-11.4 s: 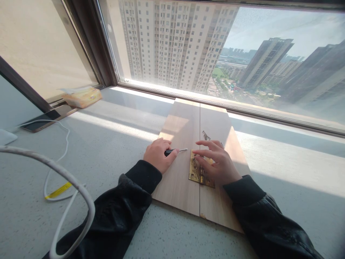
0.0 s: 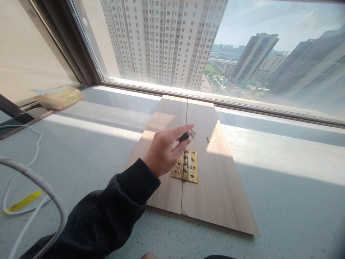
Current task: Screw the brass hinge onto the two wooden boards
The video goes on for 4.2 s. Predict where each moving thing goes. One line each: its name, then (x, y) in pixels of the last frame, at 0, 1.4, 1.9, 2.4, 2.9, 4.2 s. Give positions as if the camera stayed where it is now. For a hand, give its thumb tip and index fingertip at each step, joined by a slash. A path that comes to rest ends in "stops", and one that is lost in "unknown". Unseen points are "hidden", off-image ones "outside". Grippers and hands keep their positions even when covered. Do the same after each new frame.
short black-handled screwdriver: (184, 138) (187, 137) (177, 141) stops
left hand: (191, 142)/(195, 127) (188, 142)/(191, 125) (176, 138)/(178, 125) (168, 130)/(170, 132) (170, 133)/(171, 135) (169, 136)/(171, 136)

